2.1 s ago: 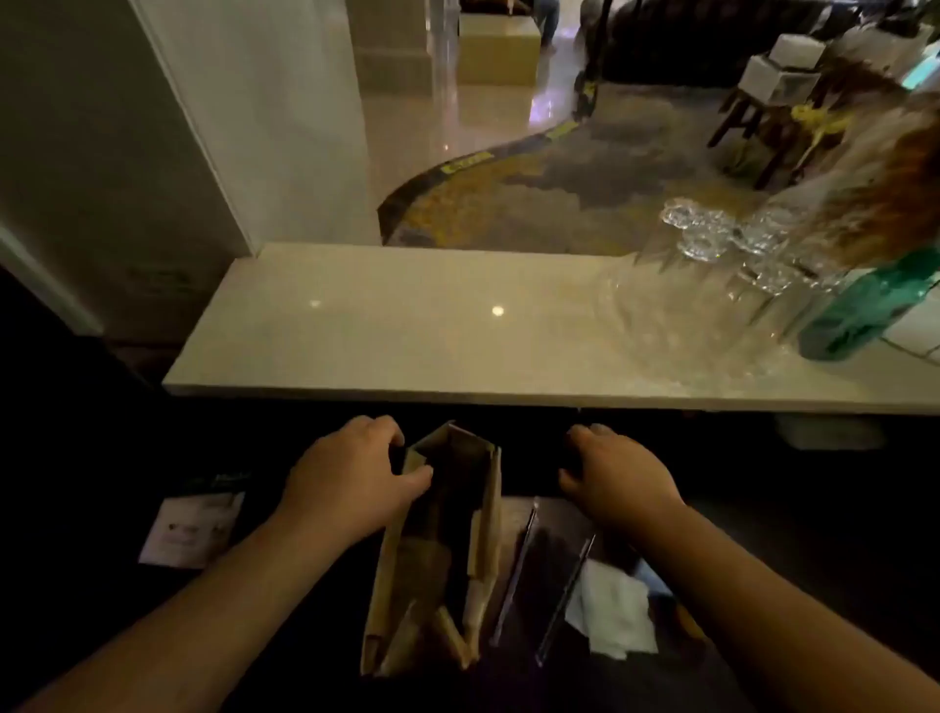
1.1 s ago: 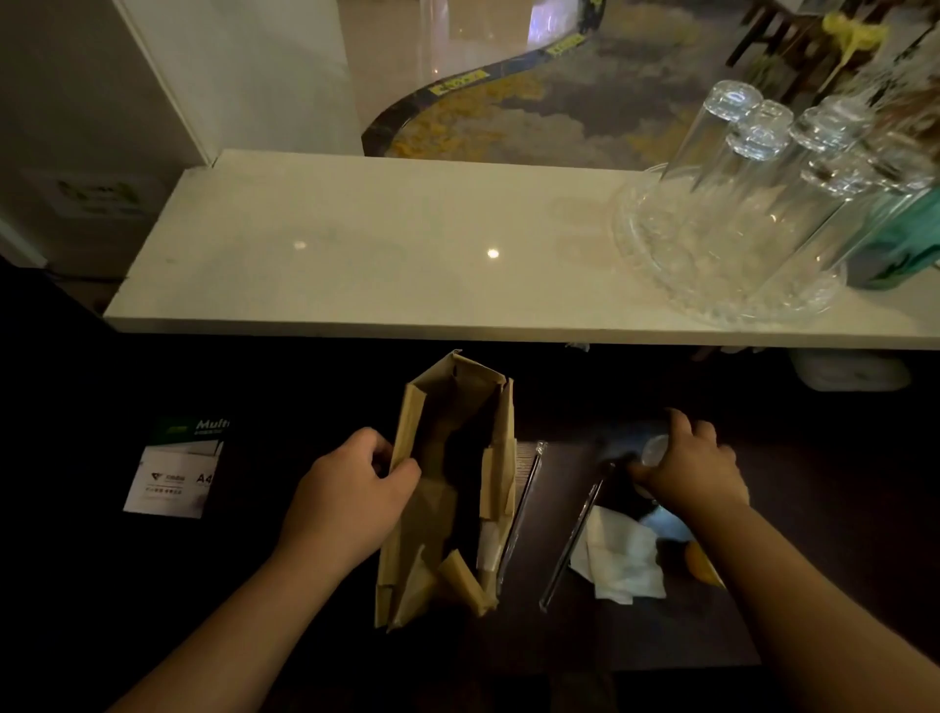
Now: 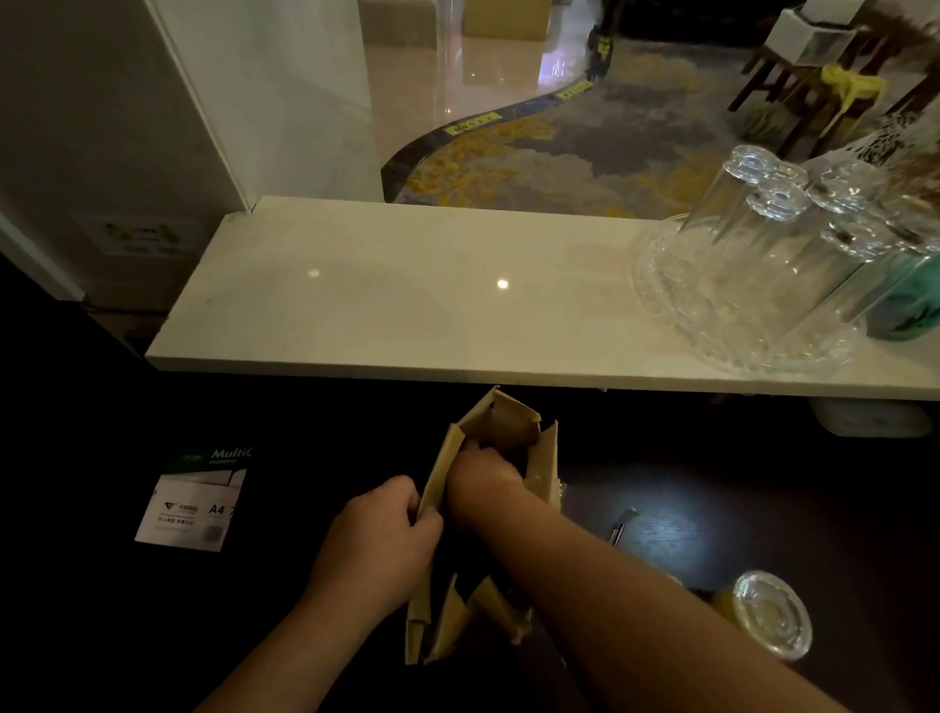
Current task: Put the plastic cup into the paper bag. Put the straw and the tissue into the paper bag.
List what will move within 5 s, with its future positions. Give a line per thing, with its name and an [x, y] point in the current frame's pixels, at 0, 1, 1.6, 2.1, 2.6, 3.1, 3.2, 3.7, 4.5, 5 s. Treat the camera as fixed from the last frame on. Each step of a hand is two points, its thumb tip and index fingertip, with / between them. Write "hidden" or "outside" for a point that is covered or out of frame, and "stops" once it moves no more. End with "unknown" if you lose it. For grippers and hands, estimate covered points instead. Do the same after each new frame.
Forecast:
brown paper bag: [482, 529] [484, 535] [466, 544] [484, 537] [473, 537] [474, 536] [475, 534] [473, 536] [472, 533] [472, 526]
lidded plastic cup of dark drink: [523, 477] [468, 509] stops
lidded plastic cup of orange drink: [764, 613] [752, 600] [486, 498] [466, 549] [453, 584] stops
wrapped black straw: [618, 531] [618, 531] [618, 531] [618, 531] [618, 531] [603, 582] [607, 537] [547, 537] [450, 536] [450, 536]
wrapped black straw: [567, 566] [567, 566] [567, 566] [567, 566] [567, 566] [567, 566] [567, 566] [554, 556] [544, 548] [592, 491]
left hand: [430, 501]/[410, 529] [444, 509]/[433, 529] [428, 508]/[419, 526] [425, 526]/[402, 547] [428, 532]/[411, 556] [428, 535]/[410, 559] [426, 533]/[408, 558] [423, 520]/[409, 546] [422, 531]/[404, 555] [425, 524]/[408, 545]
right hand: [453, 496]/[455, 459] [721, 611]/[754, 565] [470, 561]/[467, 435] [439, 586]/[432, 546] [580, 491]/[601, 520] [584, 584]/[596, 595] [598, 557]/[606, 562] [441, 526]/[440, 533] [534, 567]/[541, 576] [590, 487]/[583, 477]

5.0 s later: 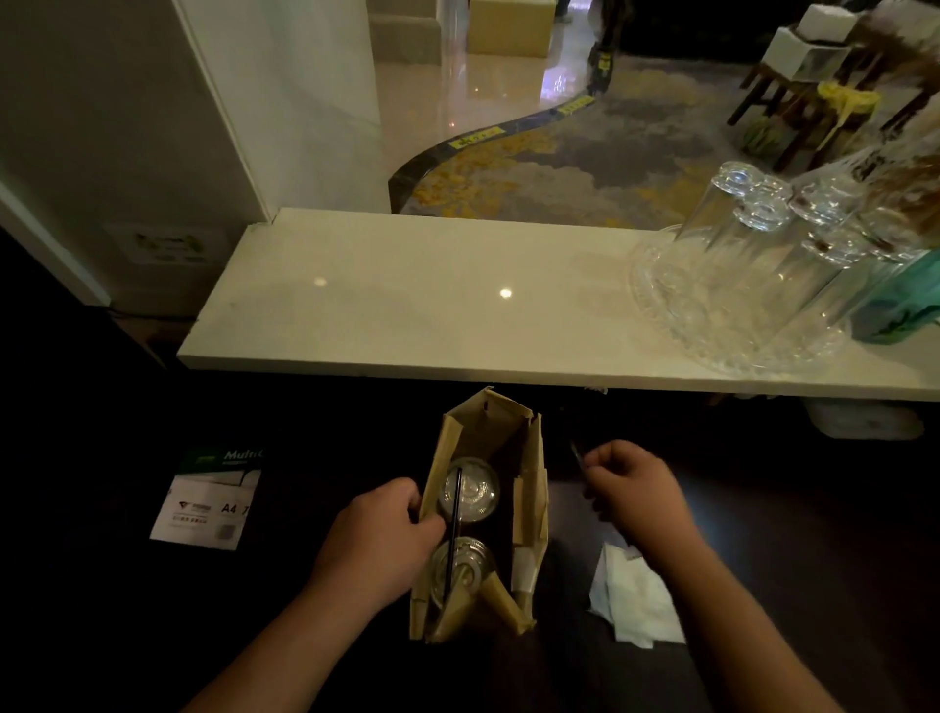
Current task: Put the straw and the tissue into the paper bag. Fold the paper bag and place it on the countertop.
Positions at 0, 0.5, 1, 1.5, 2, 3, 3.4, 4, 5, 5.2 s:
brown paper bag: [480, 513] [497, 519] [487, 520] [483, 520] [466, 534] [477, 497] [459, 498] [476, 500] [456, 511] [457, 512]
wrapped black straw: [592, 482] [531, 506] [467, 531] [467, 531] hidden hidden hidden hidden hidden hidden
white tissue: [634, 597] [634, 597] [634, 597] [620, 519] [454, 427] [456, 507] [456, 507] [456, 507] hidden hidden
left hand: [436, 510]/[420, 529] [441, 509]/[423, 530] [442, 517]/[425, 538] [439, 519]/[422, 542] [428, 513]/[414, 532] [392, 473]/[396, 467] [401, 452]/[415, 412] [420, 546]/[420, 425] [409, 464]/[414, 470] [443, 479]/[416, 472]
right hand: [590, 479]/[584, 470] [466, 529]/[461, 526] [624, 524]/[623, 505] [618, 536]/[625, 534] [483, 426]/[475, 414] [564, 492]/[574, 496] [505, 441]/[541, 430] [495, 433]/[496, 441] [486, 465]/[497, 466] [494, 473]/[498, 458]

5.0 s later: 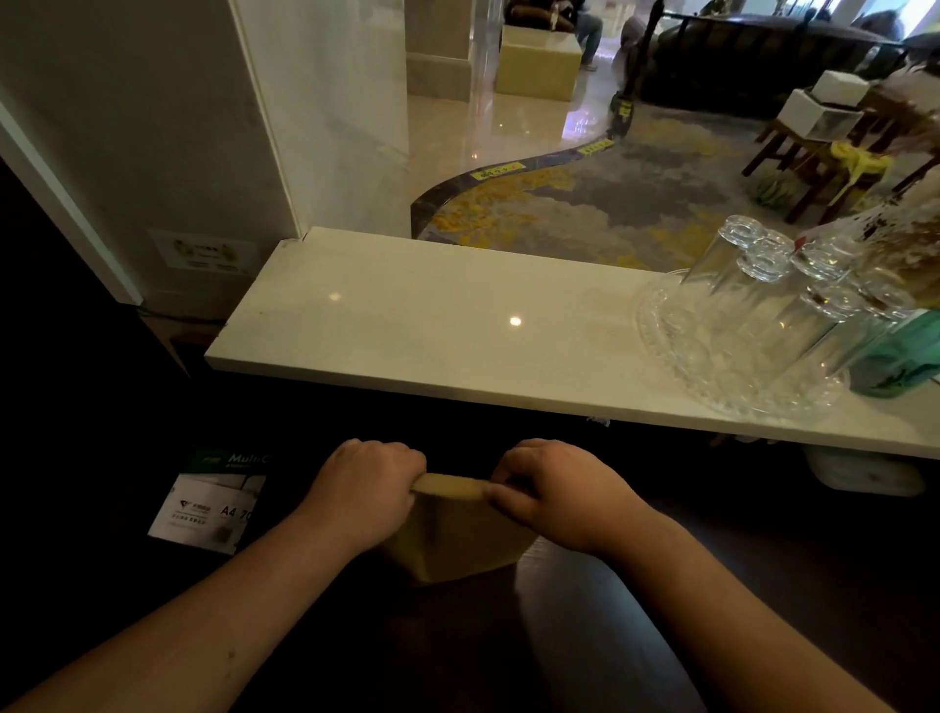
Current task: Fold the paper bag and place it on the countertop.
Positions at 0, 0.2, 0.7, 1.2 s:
brown paper bag: [455, 526] [456, 528] [449, 525] [472, 445]
left hand: [414, 477]/[417, 484] [445, 494]/[419, 486] [403, 474]/[392, 477] [403, 382]/[387, 383]
right hand: [488, 483]/[498, 486] [494, 492]/[499, 479] [503, 488]/[513, 494] [556, 410]/[555, 417]

